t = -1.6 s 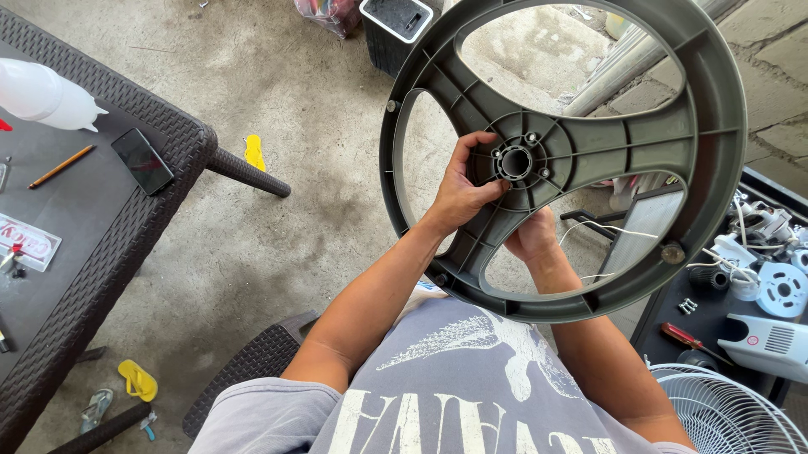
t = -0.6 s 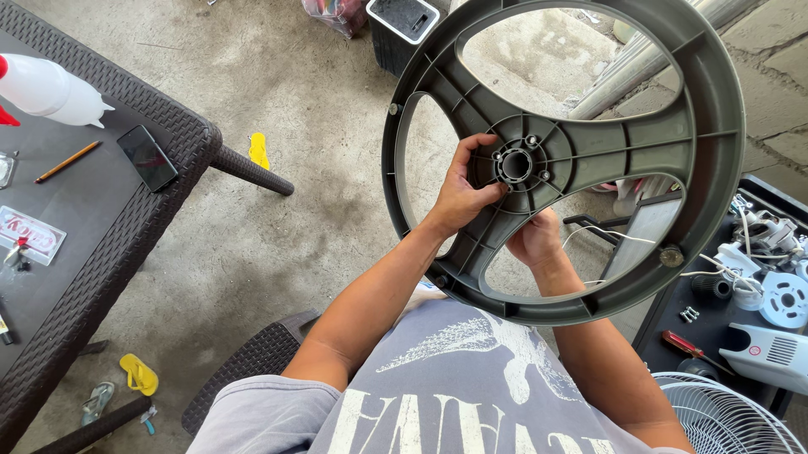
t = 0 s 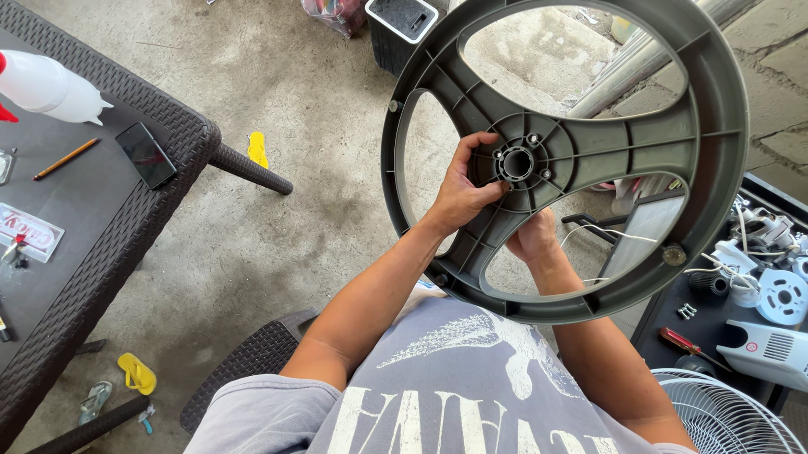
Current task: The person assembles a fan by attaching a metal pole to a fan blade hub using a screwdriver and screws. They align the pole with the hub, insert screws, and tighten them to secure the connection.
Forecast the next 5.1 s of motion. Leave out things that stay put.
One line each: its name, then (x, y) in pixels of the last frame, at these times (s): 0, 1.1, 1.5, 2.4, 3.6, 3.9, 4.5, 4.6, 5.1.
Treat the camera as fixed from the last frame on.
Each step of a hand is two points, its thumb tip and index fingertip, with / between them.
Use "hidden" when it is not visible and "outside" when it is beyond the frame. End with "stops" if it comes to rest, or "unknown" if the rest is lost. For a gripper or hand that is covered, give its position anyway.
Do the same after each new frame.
grey round fan base with white pole: (545, 158) (541, 157) (538, 154) (498, 154) (504, 187) (501, 187) (512, 182) (521, 170) (527, 156)
left hand: (506, 186)/(497, 138) (502, 186)/(493, 138) (507, 185)/(490, 135) (491, 182)/(505, 187) (505, 203)/(526, 208) (506, 207)/(523, 201) (389, 170)/(398, 176) (380, 178)/(389, 182) (509, 180)/(507, 170)
right hand: (517, 190)/(502, 182) (521, 193)/(500, 185) (515, 193)/(503, 183) (533, 183)/(538, 153) (518, 205)/(518, 142) (518, 210)/(516, 143) (522, 209)/(532, 155) (529, 197)/(545, 150) (528, 184)/(550, 149)

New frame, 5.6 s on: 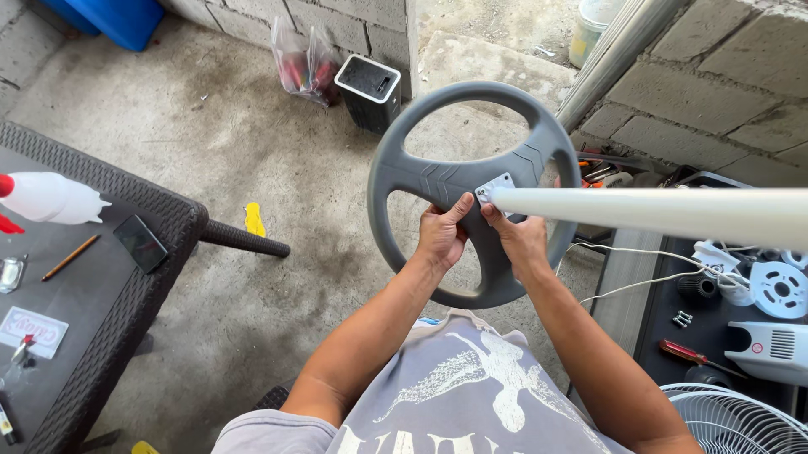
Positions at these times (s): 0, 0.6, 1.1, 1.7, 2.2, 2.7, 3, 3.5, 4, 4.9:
grey round fan base with white pole: (482, 189) (475, 206) (479, 225) (482, 227) (486, 230) (495, 228) (509, 233) (511, 237) (510, 235) (494, 223)
red-handled screwdriver: (693, 357) (693, 357) (693, 357) (693, 357) (693, 357) (693, 357) (693, 357) (693, 299) (689, 301) (513, 137)
left hand: (468, 197)/(464, 189) (470, 200)/(461, 181) (478, 205)/(475, 191) (485, 210)/(483, 189) (486, 212)/(486, 191) (491, 212)/(487, 194) (505, 215)/(503, 199) (507, 220)/(506, 207) (503, 218)/(504, 212) (492, 213)/(492, 201)
right hand: (484, 208)/(505, 200) (524, 192)/(529, 173) (493, 205)/(476, 195) (496, 214)/(486, 201) (494, 213)/(489, 205) (608, 215)/(610, 209) (661, 277)/(665, 271) (651, 312)/(652, 301) (660, 319)/(655, 309) (609, 174)/(645, 150)

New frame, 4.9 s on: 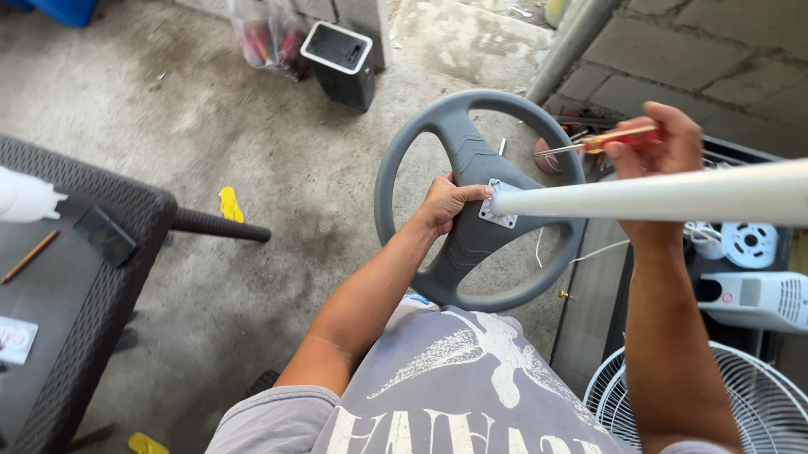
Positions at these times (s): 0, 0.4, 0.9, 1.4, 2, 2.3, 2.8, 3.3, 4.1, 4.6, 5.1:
grey round fan base with white pole: (490, 202) (458, 194) (457, 179) (458, 176) (449, 174) (451, 179) (446, 192) (454, 197) (450, 195) (445, 190) (446, 190)
red-handled screwdriver: (606, 141) (575, 200) (542, 203) (502, 253) hidden hidden hidden (507, 186) (413, 195) (400, 189) (382, 185)
left hand: (488, 191)/(486, 179) (453, 193)/(447, 182) (444, 182)/(442, 174) (443, 184)/(447, 177) (433, 194)/(431, 189) (426, 212)/(430, 206) (420, 187)/(411, 181) (435, 207)/(441, 196) (444, 213)/(440, 197) stops
right hand: (609, 144)/(646, 116) (572, 196)/(599, 179) (518, 207)/(534, 190) (466, 237)/(501, 187) (471, 226)/(498, 174) (476, 227)/(495, 177) (485, 231)/(491, 179) (496, 232)/(495, 173) (483, 207)/(496, 185) (466, 192)/(478, 172) (460, 178)/(462, 151)

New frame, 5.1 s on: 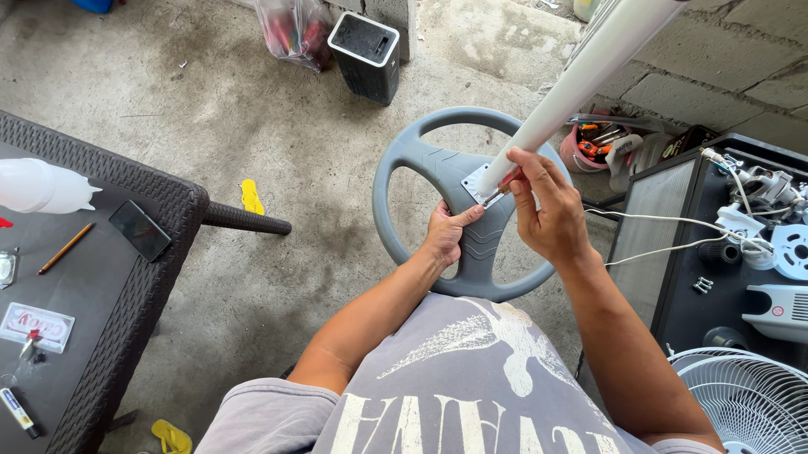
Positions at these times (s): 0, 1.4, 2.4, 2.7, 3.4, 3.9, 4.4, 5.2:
right hand: (508, 179)/(512, 152) (513, 181)/(524, 157) (510, 186)/(517, 165) (523, 185)/(520, 161) (521, 188)/(522, 159) (524, 190)/(519, 169) (514, 189)/(519, 162) (513, 191)/(515, 167)

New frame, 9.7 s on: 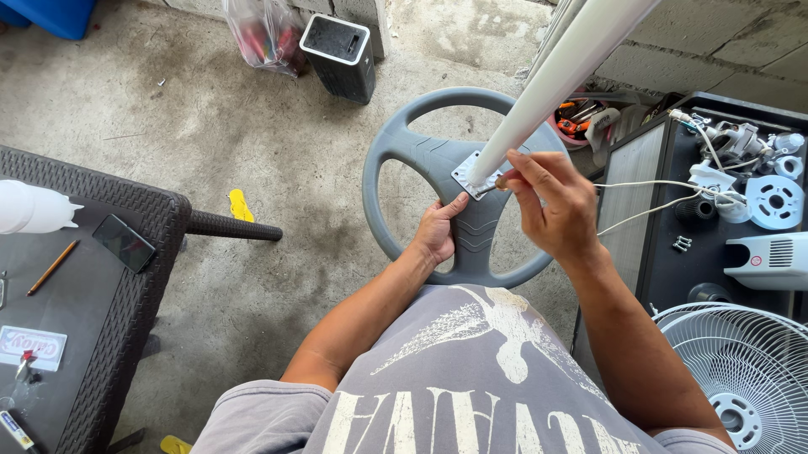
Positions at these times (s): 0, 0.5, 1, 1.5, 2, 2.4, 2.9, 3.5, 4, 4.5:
right hand: (509, 177)/(509, 151) (506, 181)/(507, 155) (505, 183)/(501, 154) (506, 183)/(501, 161) (501, 183)/(500, 155) (502, 181)/(503, 156) (520, 178)/(507, 152) (504, 183)/(504, 158) (495, 187)/(502, 155) (504, 191)/(505, 154)

